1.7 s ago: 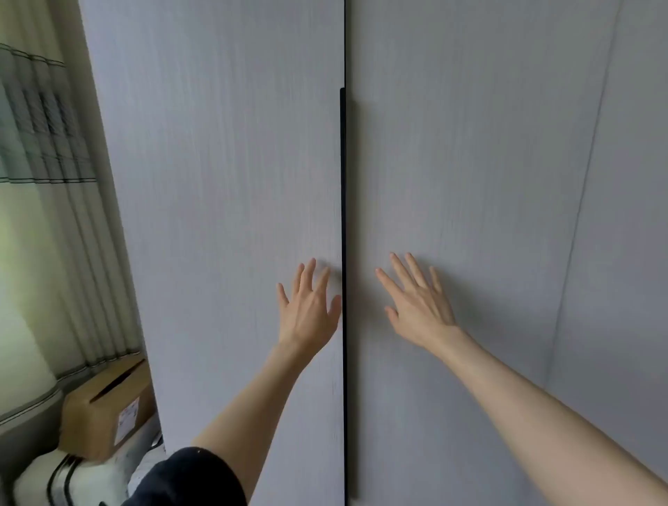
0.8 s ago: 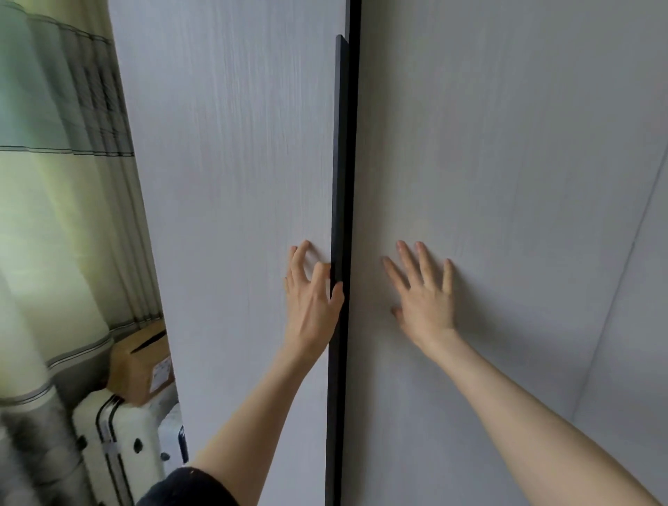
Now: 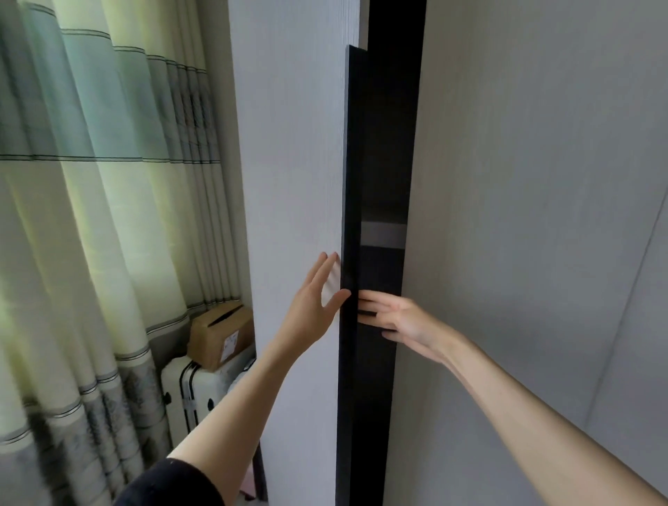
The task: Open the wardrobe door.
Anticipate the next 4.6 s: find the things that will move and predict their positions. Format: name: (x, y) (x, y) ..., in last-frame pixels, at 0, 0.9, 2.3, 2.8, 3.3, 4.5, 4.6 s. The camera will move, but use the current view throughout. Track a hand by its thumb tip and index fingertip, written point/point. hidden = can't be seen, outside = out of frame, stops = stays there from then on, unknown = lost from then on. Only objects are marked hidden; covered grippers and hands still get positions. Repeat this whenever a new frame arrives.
wardrobe door with long black handle: (295, 240) (208, 258) (242, 301) (242, 301) (242, 301) hidden hidden
plain grey wardrobe door: (527, 240) (527, 240) (527, 240) (509, 235) (510, 270) outside outside
left hand: (348, 287)/(335, 249) (68, 310)/(78, 258) (381, 271)/(379, 246) (395, 248)/(417, 229) (402, 285)/(434, 259) outside outside
right hand: (372, 320)/(353, 292) (120, 351)/(111, 312) (431, 272)/(433, 235) (438, 288)/(438, 250) (476, 318)/(467, 283) outside outside

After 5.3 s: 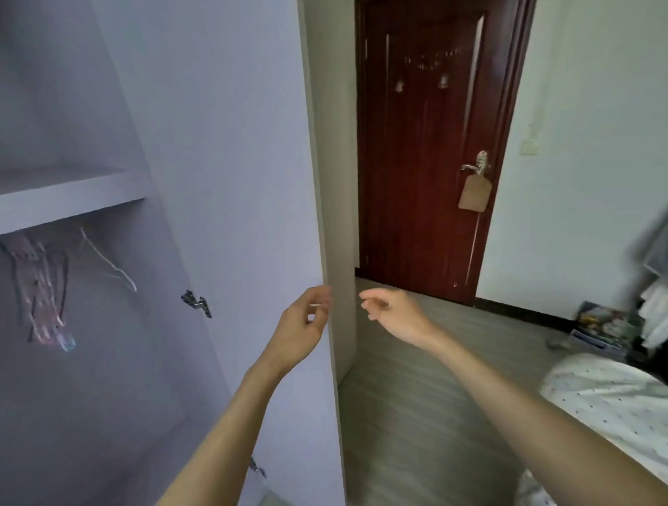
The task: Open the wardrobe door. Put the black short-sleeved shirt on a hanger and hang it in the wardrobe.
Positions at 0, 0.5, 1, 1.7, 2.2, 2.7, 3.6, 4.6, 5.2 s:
left hand: (325, 302)/(334, 286) outside unknown
right hand: (365, 300)/(356, 293) outside unknown

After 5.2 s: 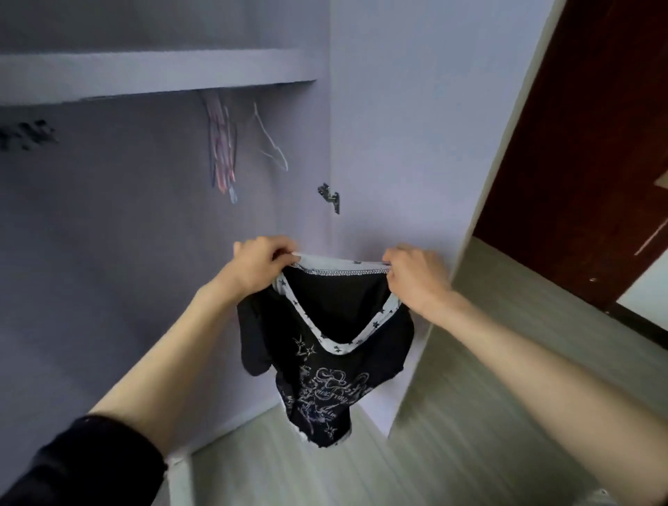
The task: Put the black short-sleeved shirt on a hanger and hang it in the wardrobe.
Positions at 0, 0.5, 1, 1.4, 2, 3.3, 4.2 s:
black short-sleeved shirt with star trim: (326, 355) (233, 290) (208, 254) (225, 251) (198, 256) (220, 277) (213, 286)
white wire hanger: (266, 141) (266, 141) (266, 141) (266, 141) (260, 139) (290, 207) (257, 229)
left hand: (295, 253)/(292, 259) (158, 217)/(167, 212) (131, 213)/(132, 218) (145, 225)/(148, 229) (184, 217)/(180, 215) (193, 241)/(194, 240) (190, 258)/(191, 256)
right hand: (401, 265)/(388, 258) (293, 214)/(285, 211) (240, 202)/(242, 203) (261, 196)/(256, 197) (266, 150)/(276, 145) (297, 193)/(283, 204) (276, 233)/(285, 233)

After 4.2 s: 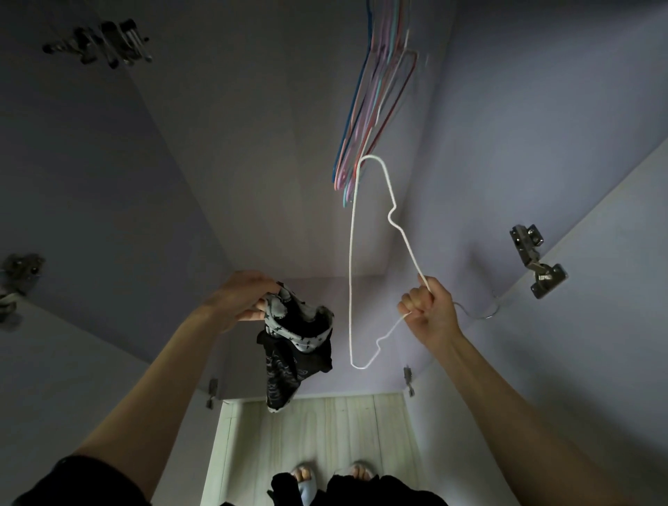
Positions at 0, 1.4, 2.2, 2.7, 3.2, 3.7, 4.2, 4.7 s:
black short-sleeved shirt with star trim: (294, 349) (271, 313) (298, 312) (300, 315) (293, 317) (279, 319) (312, 316) (263, 312)
white wire hanger: (388, 271) (308, 253) (324, 243) (316, 238) (291, 236) (290, 231) (290, 209) (267, 213)
left hand: (278, 288)/(278, 292) (188, 244)/(192, 245) (205, 263)/(200, 266) (176, 257)/(177, 263) (192, 238)/(196, 242) (234, 220)/(234, 228) (231, 237)/(235, 229) (185, 222)/(188, 213)
right hand: (416, 281)/(433, 303) (345, 226)/(356, 255) (360, 208)/(363, 228) (335, 206)/(344, 228) (264, 216)/(302, 236) (275, 210)/(273, 225) (268, 191)/(271, 207) (349, 249)/(343, 237)

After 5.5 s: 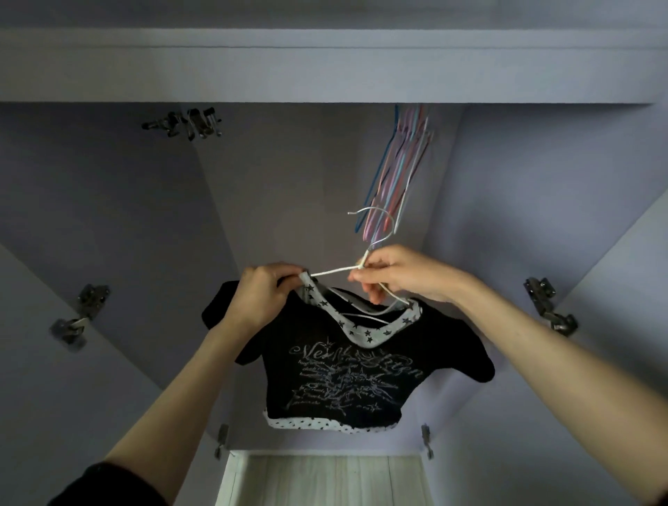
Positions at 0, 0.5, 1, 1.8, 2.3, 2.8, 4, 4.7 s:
black short-sleeved shirt with star trim: (344, 365) (474, 427) (488, 340) (460, 235) (470, 229) (471, 237) (462, 230) (462, 230)
white wire hanger: (357, 280) (465, 310) (502, 246) (499, 148) (495, 145) (491, 144) stops
bunch of colorful hangers: (397, 172) (397, 172) (397, 172) (397, 172) (397, 172) (397, 172) (366, 174) (285, 182)
left hand: (299, 277)/(306, 268) (375, 237)/(392, 199) (413, 168)/(455, 100) (395, 150)/(438, 76) (392, 153)/(440, 74) (395, 150)/(435, 74) (353, 245)/(349, 209) (277, 261)/(266, 229)
right hand: (354, 275)/(354, 284) (448, 290)/(449, 306) (488, 244)/(480, 237) (490, 142)/(493, 126) (489, 137)/(500, 126) (494, 159)/(492, 139) (360, 197)/(358, 175) (289, 200)/(288, 184)

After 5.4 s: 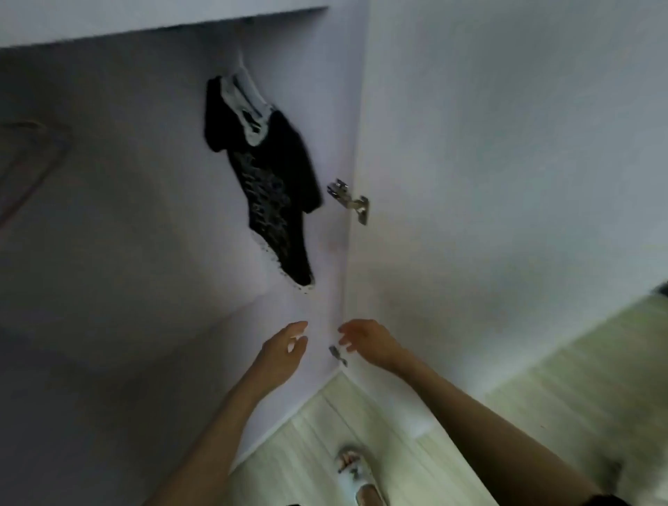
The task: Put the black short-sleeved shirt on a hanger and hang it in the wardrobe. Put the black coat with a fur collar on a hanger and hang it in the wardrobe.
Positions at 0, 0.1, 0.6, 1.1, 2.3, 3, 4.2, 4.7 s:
black coat with fur collar: hidden hidden hidden hidden hidden outside (202, 453) (139, 401)
left hand: (303, 339)/(307, 325) (329, 366)/(340, 358) outside unknown
right hand: (348, 336)/(340, 334) (390, 368)/(380, 367) outside unknown

